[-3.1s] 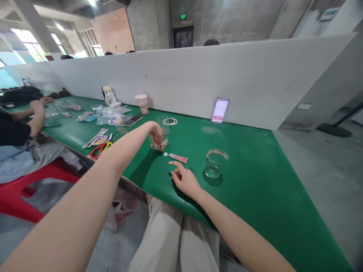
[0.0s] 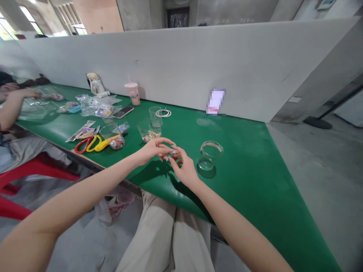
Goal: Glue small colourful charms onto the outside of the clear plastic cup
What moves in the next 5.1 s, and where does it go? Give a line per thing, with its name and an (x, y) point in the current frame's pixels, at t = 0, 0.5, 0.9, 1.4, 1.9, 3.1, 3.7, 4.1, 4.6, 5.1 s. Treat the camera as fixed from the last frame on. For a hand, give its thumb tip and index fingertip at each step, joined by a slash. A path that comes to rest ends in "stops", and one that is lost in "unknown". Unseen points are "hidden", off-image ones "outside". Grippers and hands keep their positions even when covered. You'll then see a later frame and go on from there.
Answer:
left hand: (174, 152)/(174, 146) (171, 156)/(172, 151) (171, 150)/(169, 160) (171, 153)/(169, 169) (174, 156)/(172, 171) (173, 154)/(170, 167) (177, 159)/(173, 170) (175, 155)/(173, 167) (171, 153)/(161, 170) (174, 157)/(166, 172)
right hand: (171, 159)/(172, 147) (172, 159)/(168, 156) (176, 154)/(172, 158) (172, 158)/(175, 167) (172, 156)/(176, 168) (171, 156)/(170, 163) (173, 155)/(179, 164) (174, 153)/(176, 161) (169, 157)/(169, 158) (168, 161)/(174, 166)

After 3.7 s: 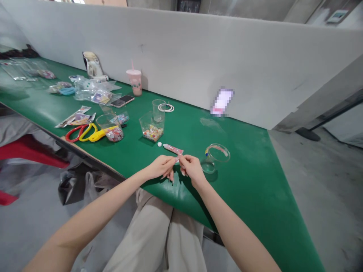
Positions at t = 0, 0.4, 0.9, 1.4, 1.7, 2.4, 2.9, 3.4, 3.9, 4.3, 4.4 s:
small white charm: (177, 160) (176, 158) (173, 155) (174, 157) (174, 158) (174, 157) (157, 178) (171, 192) (190, 199) (198, 206) (199, 204)
left hand: (181, 159)/(175, 170) (179, 155)/(176, 167) (176, 152)/(163, 170) (178, 157)/(168, 172) (178, 155)/(165, 171) (178, 155)/(173, 168) (158, 177)/(160, 198) (171, 186)/(169, 214) (194, 194)/(199, 211) (200, 197)/(209, 221) (202, 196)/(210, 217)
right hand: (177, 154)/(182, 164) (179, 152)/(179, 161) (173, 157)/(172, 157) (171, 161)/(177, 166) (173, 157)/(174, 163) (175, 157)/(172, 165) (158, 171)/(162, 187) (173, 187)/(163, 188) (208, 221)/(203, 200) unknown

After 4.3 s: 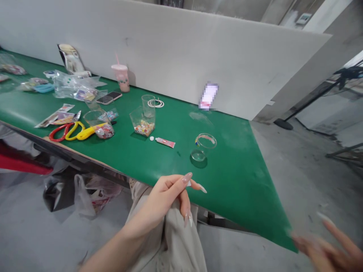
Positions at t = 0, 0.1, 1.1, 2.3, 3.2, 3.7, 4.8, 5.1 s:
small white charm: (189, 183) (190, 182) (163, 158) (153, 153) (157, 156) hidden (151, 153) (150, 153)
left hand: (190, 175)/(198, 193) (192, 174)/(199, 192) (164, 153)/(162, 163) (153, 149)/(155, 156) (159, 154)/(158, 161) (145, 147)/(148, 153) (151, 148)/(153, 155) (150, 149)/(153, 155)

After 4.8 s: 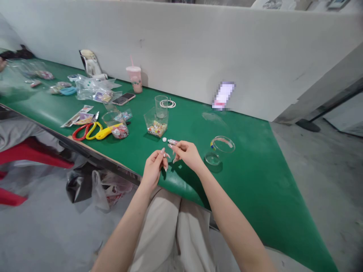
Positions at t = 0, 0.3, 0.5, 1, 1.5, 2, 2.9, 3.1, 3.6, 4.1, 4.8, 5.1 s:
pink glue tube: (175, 143) (175, 143) (175, 143) (175, 143) (175, 143) (175, 143) (177, 145) (180, 140) (182, 143) (182, 145) (182, 148) (180, 148)
left hand: (165, 150)/(167, 157) (165, 150)/(168, 157) (165, 150)/(167, 157) (165, 150)/(168, 157) (165, 150)/(167, 156) (161, 150)/(160, 152) (166, 148)/(166, 150) (167, 148)/(167, 150) (169, 147)/(173, 151) (167, 146)/(173, 151) (158, 147)/(169, 147) (157, 147)/(168, 147)
right hand: (170, 146)/(175, 153) (172, 153)/(177, 153) (175, 155)/(178, 153) (172, 145)/(176, 154) (176, 142)/(176, 153) (161, 159)/(155, 166) (177, 146)/(178, 145) (178, 143)/(177, 140) (175, 142)/(176, 144) (177, 142)/(177, 147) (177, 149)/(176, 153) (177, 152)/(177, 149)

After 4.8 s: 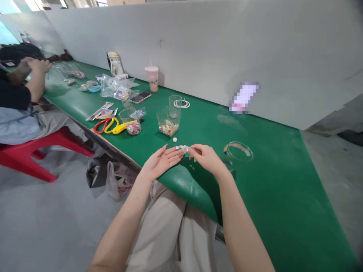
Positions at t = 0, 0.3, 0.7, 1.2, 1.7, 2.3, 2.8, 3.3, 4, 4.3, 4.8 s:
pink glue tube: (192, 150) (190, 150) (195, 143) (201, 139) (206, 137) (191, 143) (194, 141) (201, 139) (201, 139) (202, 139) (200, 143)
small white charm: (177, 148) (176, 147) (177, 147) (186, 150) (195, 156) hidden hidden hidden hidden (191, 155) (188, 152)
left hand: (168, 146)/(179, 147) (167, 146)/(178, 147) (167, 147)/(178, 148) (182, 149)/(190, 150) (194, 153)/(199, 155) (190, 157)/(193, 157) (193, 158)/(195, 159) (192, 157)/(196, 157) (194, 159)/(198, 159) (183, 151)/(194, 156) (178, 149)/(191, 153)
right hand: (187, 151)/(185, 154) (186, 153)/(187, 151) (190, 141)/(190, 146) (199, 134)/(199, 140) (202, 133)/(203, 139) (188, 141)/(188, 143) (189, 139)/(189, 141) (198, 135)/(198, 138) (197, 135)/(197, 139) (197, 135)/(198, 138) (197, 136)/(198, 147)

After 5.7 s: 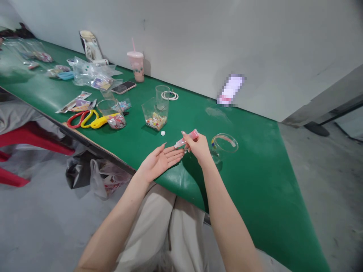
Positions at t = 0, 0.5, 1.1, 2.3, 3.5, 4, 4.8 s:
right hand: (182, 132)/(184, 142) (182, 133)/(184, 142) (182, 133)/(186, 143) (182, 133)/(186, 143) (183, 132)/(187, 142) (183, 133)/(186, 143) (189, 128)/(188, 135)

